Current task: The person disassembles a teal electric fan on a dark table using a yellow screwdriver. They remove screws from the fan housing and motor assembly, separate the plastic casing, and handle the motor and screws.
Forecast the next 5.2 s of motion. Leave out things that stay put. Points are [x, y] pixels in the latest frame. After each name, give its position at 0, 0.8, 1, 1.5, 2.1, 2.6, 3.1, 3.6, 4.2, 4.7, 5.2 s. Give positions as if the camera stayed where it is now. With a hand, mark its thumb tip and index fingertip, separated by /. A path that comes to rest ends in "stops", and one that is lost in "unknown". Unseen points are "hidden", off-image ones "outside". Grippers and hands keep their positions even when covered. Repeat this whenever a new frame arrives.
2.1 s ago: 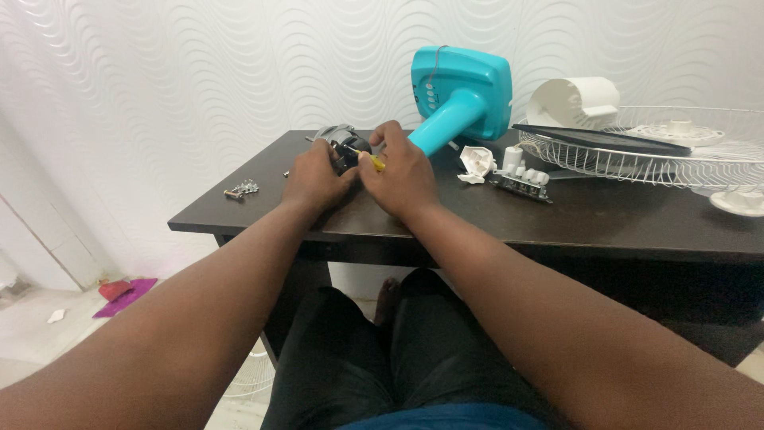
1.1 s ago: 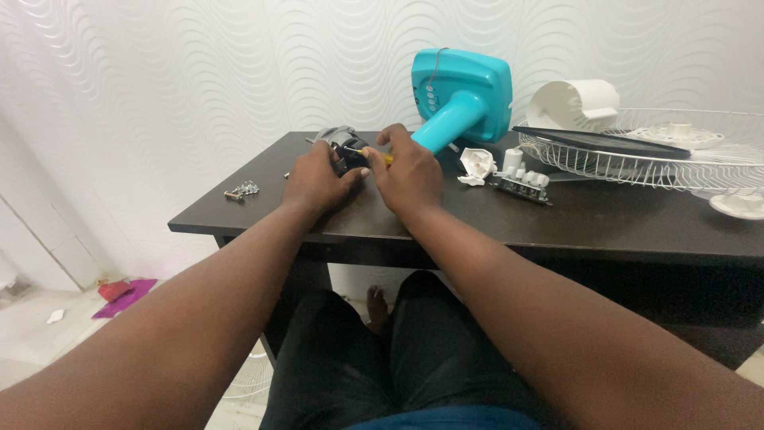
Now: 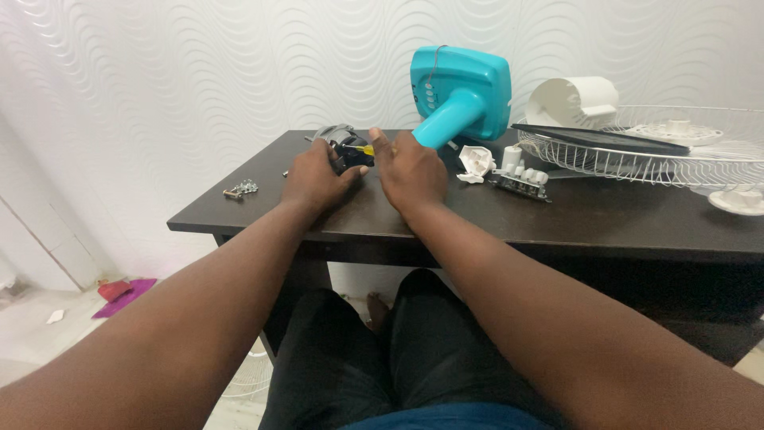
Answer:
yellow screwdriver: [369, 150] [373, 147] [370, 149] [373, 153] [376, 159] [369, 154] [367, 154] [369, 156] [376, 140] [381, 129] [372, 138]
left hand: [365, 172]/[331, 161] [363, 175]/[329, 161] [363, 173]/[330, 160] [364, 173]/[330, 161] [360, 173]/[330, 159] [356, 177]/[327, 158] [342, 172]/[330, 160] [348, 175]/[331, 161] [363, 174]/[328, 153] [357, 151]/[332, 146] [341, 136]/[325, 146]
right hand: [375, 136]/[394, 154] [364, 145]/[387, 143] [373, 139]/[393, 150] [369, 142]/[388, 153] [361, 152]/[383, 152] [366, 156]/[375, 155] [365, 152]/[382, 163] [375, 145]/[387, 166] [381, 132]/[392, 146] [388, 130]/[399, 142] [381, 136]/[390, 152]

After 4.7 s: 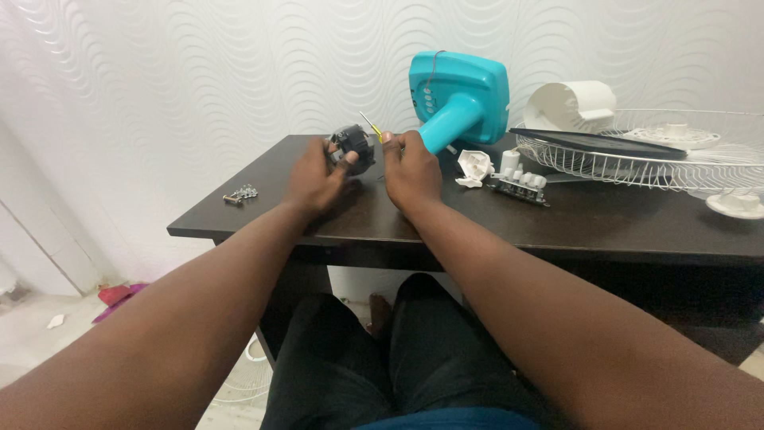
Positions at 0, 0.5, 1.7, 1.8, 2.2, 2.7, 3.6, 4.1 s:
yellow screwdriver: [378, 133] [370, 141] [376, 145] [376, 145] [375, 142] [376, 142] [375, 145] [372, 148]
left hand: [355, 155]/[330, 150] [339, 140]/[323, 149] [357, 155]/[340, 152] [357, 156]/[339, 153] [359, 157]/[341, 153] [359, 158]/[342, 153] [358, 162]/[338, 155] [355, 171]/[332, 158]
right hand: [386, 134]/[397, 146] [378, 140]/[388, 156] [354, 167]/[373, 147] [352, 166]/[373, 146] [348, 164]/[374, 147] [351, 165]/[374, 151] [362, 165]/[376, 147] [369, 164]/[378, 153]

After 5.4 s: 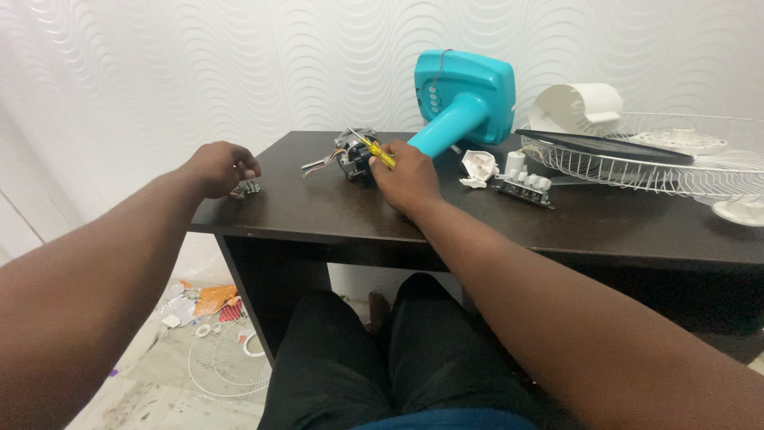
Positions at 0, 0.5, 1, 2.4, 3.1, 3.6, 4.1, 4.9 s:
black and silver fan motor: [357, 154] [357, 153] [358, 153] hidden [362, 153] [358, 152] [349, 144] [302, 134]
yellow screwdriver: [375, 149] [374, 149] [386, 137] [395, 133] [409, 132] stops
left hand: [253, 177]/[255, 176] [252, 181]/[254, 182] [298, 143]/[295, 148] [382, 143]/[381, 132] [377, 170]/[375, 142] [372, 186]/[362, 141] [379, 162]/[350, 123] [288, 115]/[263, 129]
right hand: [373, 159]/[380, 156] [373, 158]/[381, 157] [379, 144]/[388, 147] [386, 144]/[383, 158] [393, 140]/[395, 154] [388, 150]/[397, 155] [389, 144]/[398, 149] [391, 144]/[399, 150]

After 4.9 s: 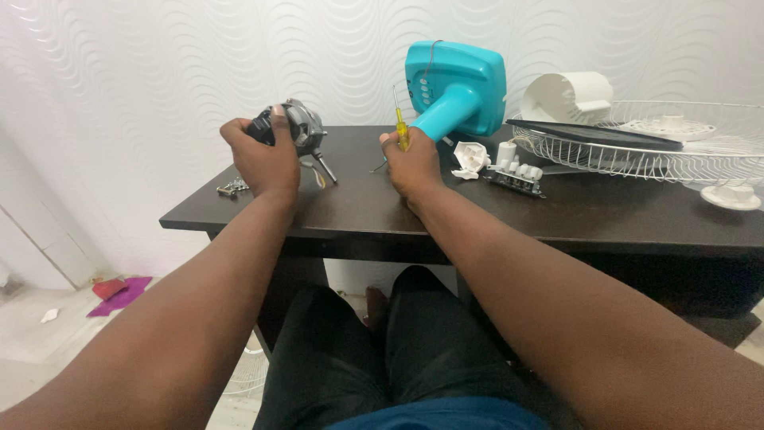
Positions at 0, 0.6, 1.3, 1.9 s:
black and silver fan motor: [291, 129] [312, 146] [325, 143] [339, 148]
long thin metal screw: [378, 167] [377, 165] [360, 157] [366, 150]
left hand: [276, 110]/[252, 124] [318, 129]/[288, 157] [350, 170]/[312, 150] [369, 157]/[332, 155]

